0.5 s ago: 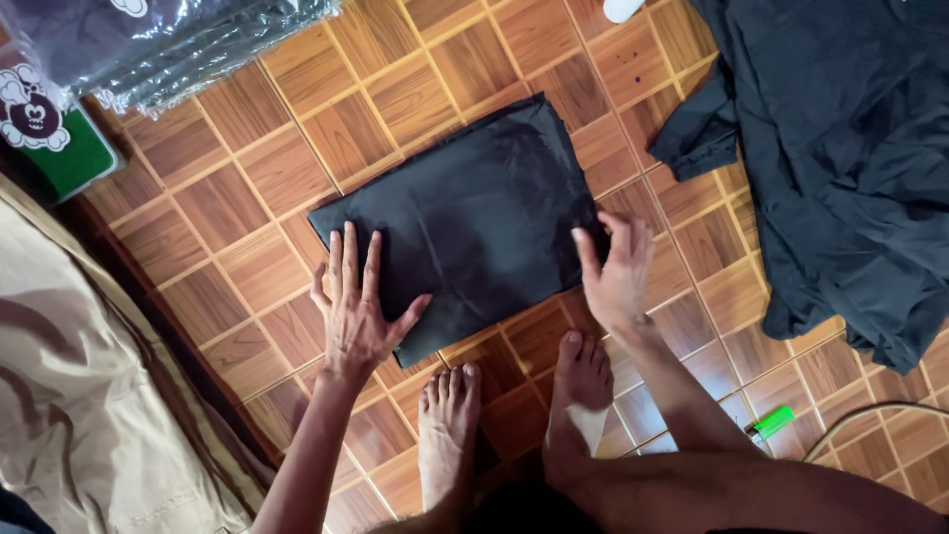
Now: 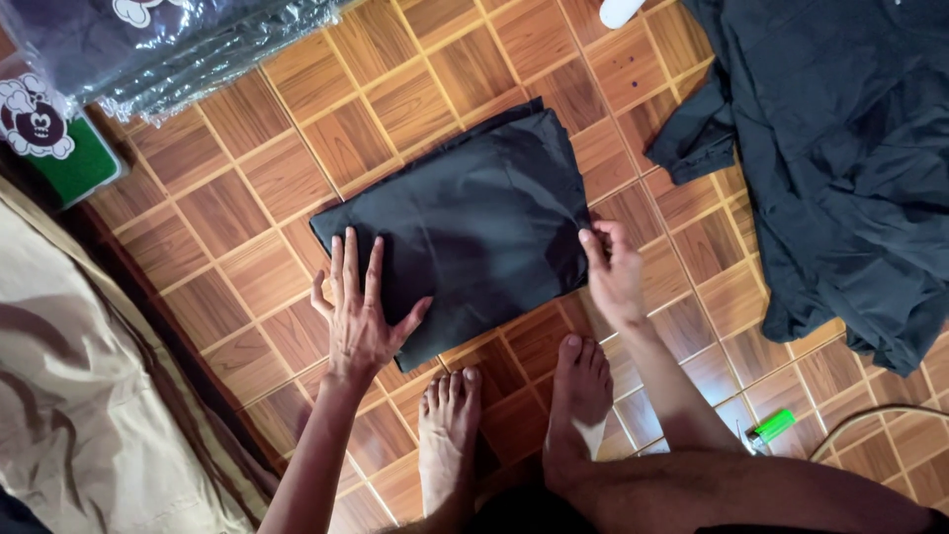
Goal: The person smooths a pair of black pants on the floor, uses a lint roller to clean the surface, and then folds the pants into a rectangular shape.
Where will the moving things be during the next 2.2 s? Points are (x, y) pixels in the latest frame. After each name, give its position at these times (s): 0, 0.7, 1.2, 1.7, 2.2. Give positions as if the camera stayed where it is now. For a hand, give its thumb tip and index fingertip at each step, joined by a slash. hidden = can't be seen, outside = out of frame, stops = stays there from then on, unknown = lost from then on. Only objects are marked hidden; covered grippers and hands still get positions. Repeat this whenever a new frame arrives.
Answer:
right hand: (589, 231)/(595, 225) (542, 140)/(560, 138) (532, 110)/(551, 123) (543, 106)/(556, 111) (507, 222)/(518, 162)

